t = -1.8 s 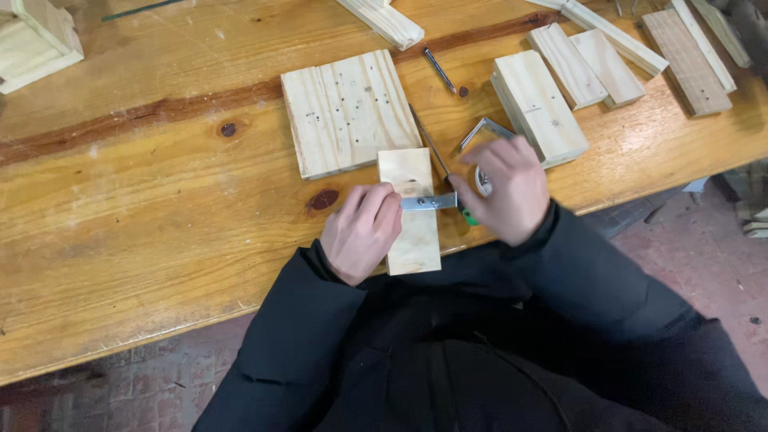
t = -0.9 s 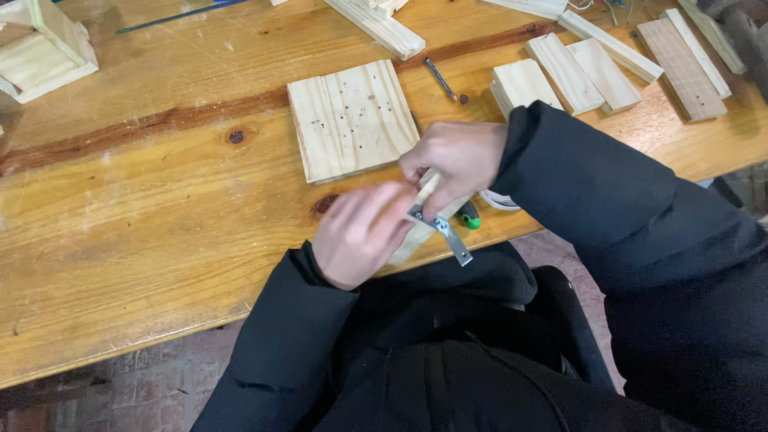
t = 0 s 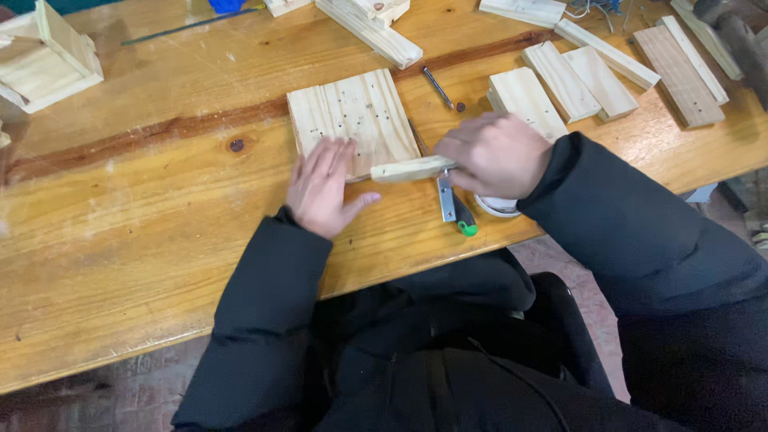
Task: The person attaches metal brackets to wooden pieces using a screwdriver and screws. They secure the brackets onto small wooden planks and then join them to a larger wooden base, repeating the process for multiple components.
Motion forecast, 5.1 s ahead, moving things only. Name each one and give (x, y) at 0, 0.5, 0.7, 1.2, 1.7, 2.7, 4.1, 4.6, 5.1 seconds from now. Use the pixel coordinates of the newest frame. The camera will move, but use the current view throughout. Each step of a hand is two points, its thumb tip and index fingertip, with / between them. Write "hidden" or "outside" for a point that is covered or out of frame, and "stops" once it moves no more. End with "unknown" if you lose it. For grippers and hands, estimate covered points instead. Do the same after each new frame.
small wooden plank with metal L-bracket: (422, 168) (437, 150) (435, 147) (414, 142) (378, 160) (367, 169) (364, 174) (364, 174) (359, 166)
square wooden base board with holes: (353, 125) (351, 122) (353, 128) (373, 199) (389, 235) (390, 237) (390, 236) (390, 236) (389, 228)
left hand: (378, 197)/(352, 142) (377, 136)/(346, 111) (375, 145)/(347, 117) (393, 224)/(364, 180) (398, 257)/(369, 207) (387, 232)/(371, 210) (387, 232)/(378, 213) (386, 232)/(379, 214) (384, 225)/(375, 209)
right hand: (446, 174)/(451, 164) (461, 159)/(461, 141) (457, 158)/(453, 137) (436, 156)/(432, 130) (391, 170)/(393, 145) (378, 185)/(371, 144) (378, 176)/(366, 157) (378, 177)/(367, 156) (439, 154)/(438, 116)

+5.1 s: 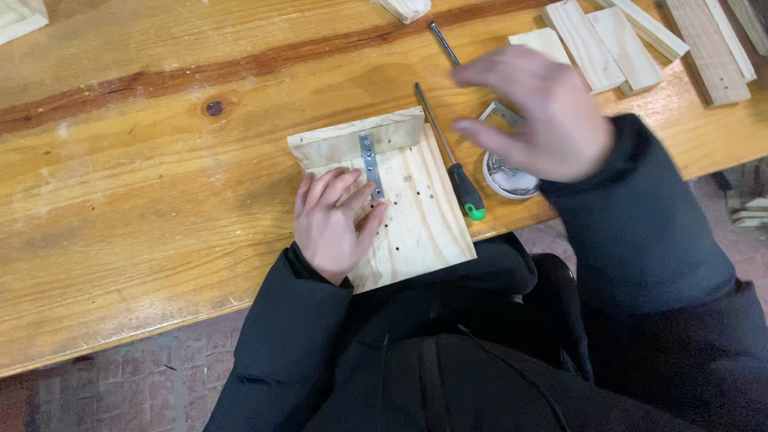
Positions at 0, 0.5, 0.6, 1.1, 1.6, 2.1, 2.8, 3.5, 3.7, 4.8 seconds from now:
screwdriver with black and green handle: (455, 168) (455, 168) (455, 168) (455, 168) (455, 168) (455, 168) (455, 168) (455, 168) (454, 166) (531, 152)
small metal screw: hidden hidden hidden hidden (400, 194) (380, 189) stops
right hand: (455, 127)/(457, 81) (504, 174)/(505, 171) (498, 172)/(497, 169) (491, 176)/(492, 175) (406, 194)/(407, 192) (386, 183)/(391, 183) (383, 188)/(382, 185) (459, 184)/(460, 180) (490, 221)/(470, 199) (560, 144)/(629, 111)

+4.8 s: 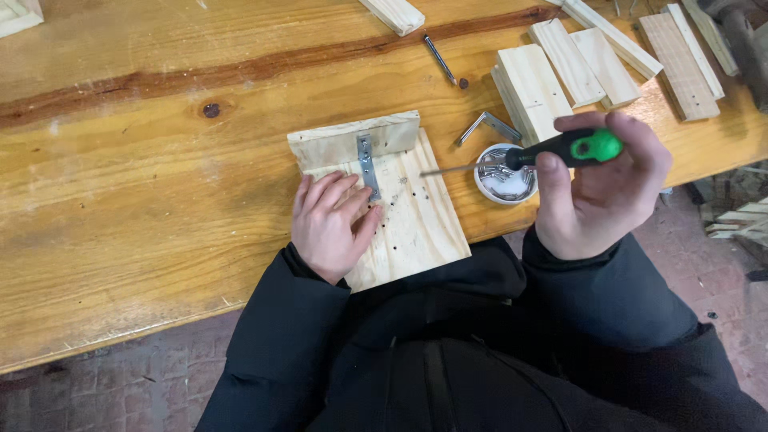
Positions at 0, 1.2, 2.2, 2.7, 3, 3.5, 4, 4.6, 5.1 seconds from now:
screwdriver with black and green handle: (522, 157) (412, 153) (387, 147) (385, 153) (396, 151) (397, 147) (402, 149) stops
right hand: (550, 150)/(611, 119) (445, 141)/(459, 90) (424, 134)/(415, 90) (417, 144)/(418, 101) (396, 146)/(437, 99) (398, 143)/(440, 103) (423, 147)/(449, 104) (395, 150)/(439, 110) (400, 150)/(448, 106)

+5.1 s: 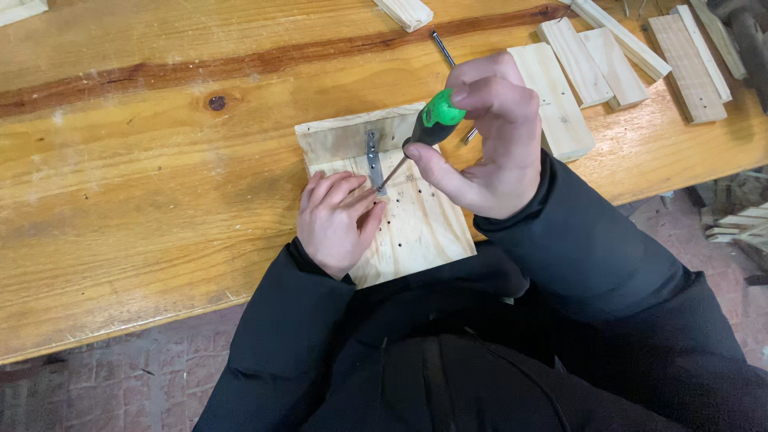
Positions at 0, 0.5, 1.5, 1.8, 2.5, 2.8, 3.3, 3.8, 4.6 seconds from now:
screwdriver with black and green handle: (415, 144) (413, 144) (412, 140) (415, 141) (513, 140) (475, 161) (461, 170) stops
left hand: (382, 198)/(377, 198) (383, 200)/(376, 196) (383, 201)/(375, 196) (382, 201)/(377, 198) (388, 211)/(378, 192) (393, 216)/(381, 190) stops
right hand: (411, 144)/(462, 99) (425, 138)/(453, 98) (422, 144)/(443, 85) (437, 130)/(452, 86) (537, 174)/(553, 176) (480, 197)/(496, 190) (474, 219)/(485, 203) (507, 170)/(507, 161) (469, 174)/(470, 169)

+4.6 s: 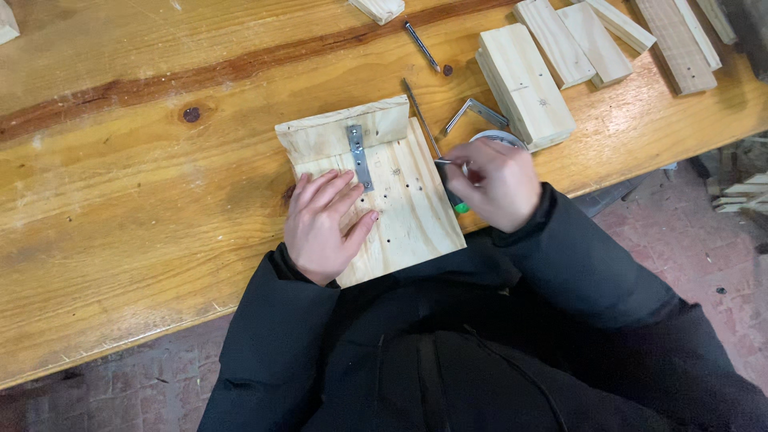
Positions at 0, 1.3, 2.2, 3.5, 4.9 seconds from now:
small metal screw: (442, 161) (360, 165) stops
right hand: (449, 165)/(449, 160) (358, 150)/(374, 159) (367, 153)/(377, 165) (364, 154)/(375, 162) (460, 192)/(444, 184)

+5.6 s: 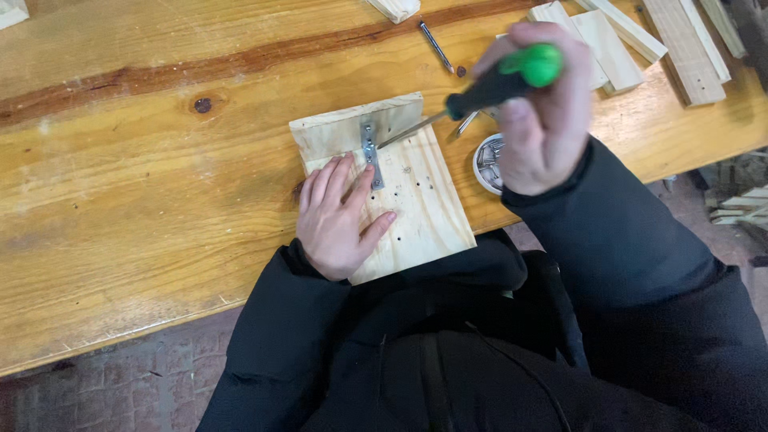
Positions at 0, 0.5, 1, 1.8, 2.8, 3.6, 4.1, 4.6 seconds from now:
screwdriver with black and green handle: (461, 106) (416, 98) (387, 86) (379, 90) (388, 87) (386, 91) (384, 92) (382, 97)
right hand: (519, 97)/(512, 39) (457, 78)/(433, 11) (378, 71)/outside (387, 70)/(390, 11) (373, 68)/(408, 9) (375, 83)/(408, 20) (371, 88)/(399, 28) (389, 92)/(400, 36)

